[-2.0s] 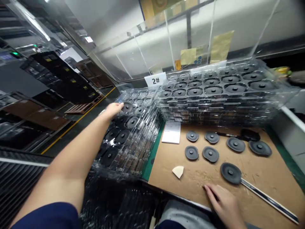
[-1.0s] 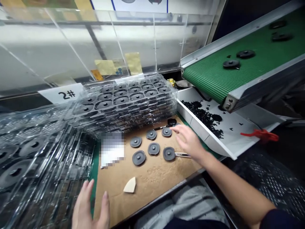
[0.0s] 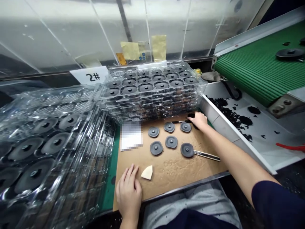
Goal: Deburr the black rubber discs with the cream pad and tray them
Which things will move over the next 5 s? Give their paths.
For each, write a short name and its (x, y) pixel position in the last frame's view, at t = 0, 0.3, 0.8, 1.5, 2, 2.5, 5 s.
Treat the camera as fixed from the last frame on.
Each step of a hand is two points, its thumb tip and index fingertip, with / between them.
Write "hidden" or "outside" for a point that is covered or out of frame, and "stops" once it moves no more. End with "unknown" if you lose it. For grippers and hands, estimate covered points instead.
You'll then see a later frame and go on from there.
black rubber disc: (192, 116) (201, 112) (167, 191) (143, 219) outside (153, 215) (177, 228)
left hand: (135, 180)/(138, 167) (135, 180)/(138, 169) (167, 215)/(153, 178) (131, 226)/(146, 202) outside/(156, 201) outside/(150, 192) (174, 220)/(175, 189)
right hand: (190, 116)/(192, 113) (195, 111)/(197, 108) (172, 173)/(155, 185) outside/(139, 207) outside/(161, 217) outside/(162, 228) (180, 203)/(168, 199)

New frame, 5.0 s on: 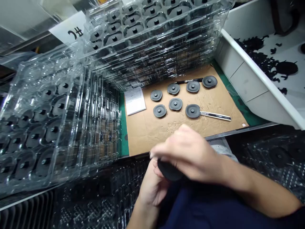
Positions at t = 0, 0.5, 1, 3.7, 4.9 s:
cream wedge-shaped pad: hidden (191, 137) hidden hidden (119, 170)
black rubber disc: (170, 169) (162, 164) (145, 171) (150, 172) (129, 159)
left hand: (164, 163)/(171, 142) (148, 168)/(164, 145) (140, 167)/(150, 149) (144, 166)/(155, 150) (124, 169)/(131, 147)
right hand: (170, 152)/(158, 149) (191, 139)/(185, 134) (141, 160)/(132, 157) (141, 157)/(136, 154) (125, 177)/(111, 171)

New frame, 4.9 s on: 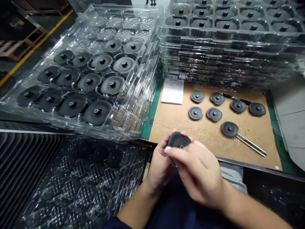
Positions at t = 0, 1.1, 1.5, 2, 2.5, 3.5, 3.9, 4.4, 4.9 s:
cream wedge-shaped pad: (168, 149) (189, 134) stops
black rubber disc: (180, 144) (222, 159) (223, 167) (223, 170) (232, 167) (234, 171) (249, 182) outside outside
left hand: (180, 152)/(179, 133) (216, 173)/(223, 145) (229, 186)/(212, 133) (230, 191)/(216, 137) (228, 181)/(243, 151) (232, 186)/(234, 151) (245, 197)/(245, 158) (240, 221)/(247, 203) (226, 222)/(234, 200)
right hand: (180, 160)/(169, 149) (229, 159)/(224, 153) (236, 175)/(226, 160) (237, 180)/(238, 179) (250, 183)/(250, 180) (254, 181)/(252, 177) (263, 195)/(259, 182) outside outside

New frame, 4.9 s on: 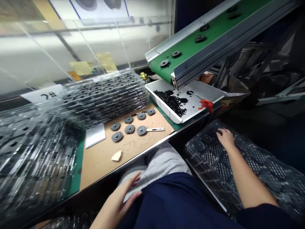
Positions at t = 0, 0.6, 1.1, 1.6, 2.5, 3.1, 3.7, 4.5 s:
cream wedge-shaped pad: (117, 156) (117, 156) (117, 156) (117, 156) (117, 156) (117, 156) (117, 157) (101, 162)
black rubber disc: (164, 63) (164, 63) (153, 70) (141, 77) (109, 161) (95, 166) (90, 165) (98, 163)
left hand: (138, 191)/(141, 173) (125, 203)/(128, 186) unknown
right hand: (217, 132)/(219, 129) (173, 113)/(170, 113) (148, 69)/(154, 63) (137, 83)/(136, 72) (105, 169)/(103, 153) (102, 169)/(99, 153) (116, 159)/(115, 156) (102, 160)/(100, 162)

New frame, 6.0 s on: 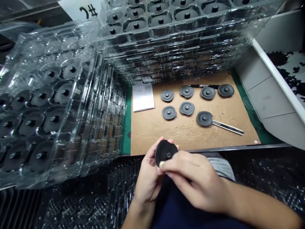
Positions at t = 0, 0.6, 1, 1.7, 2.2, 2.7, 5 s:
cream wedge-shaped pad: (162, 165) (159, 165) (168, 135) (175, 138) (179, 139) (159, 163) hidden
black rubber disc: (166, 155) (169, 155) (171, 155) (155, 150) (159, 149) (160, 148) (151, 168)
right hand: (170, 162)/(158, 161) (181, 166)/(168, 169) (173, 139)/(164, 130) (172, 143)/(168, 139) (180, 140)/(175, 131) (166, 164)/(152, 157) (149, 159)/(137, 160)

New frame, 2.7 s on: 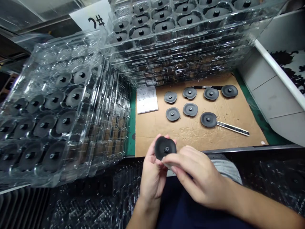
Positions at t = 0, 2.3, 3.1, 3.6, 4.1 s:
cream wedge-shaped pad: (165, 163) hidden (150, 174) (161, 142) (155, 141)
black rubber disc: (166, 149) (157, 169) (149, 157) (160, 160) (164, 161)
left hand: (170, 154)/(162, 137) (146, 164)/(160, 148) (151, 164)/(147, 142) (152, 176)/(156, 142) (159, 162)/(165, 145)
right hand: (172, 164)/(159, 157) (156, 159)/(144, 160) (150, 177)/(137, 175) (172, 156)/(158, 150) (159, 145)/(150, 142)

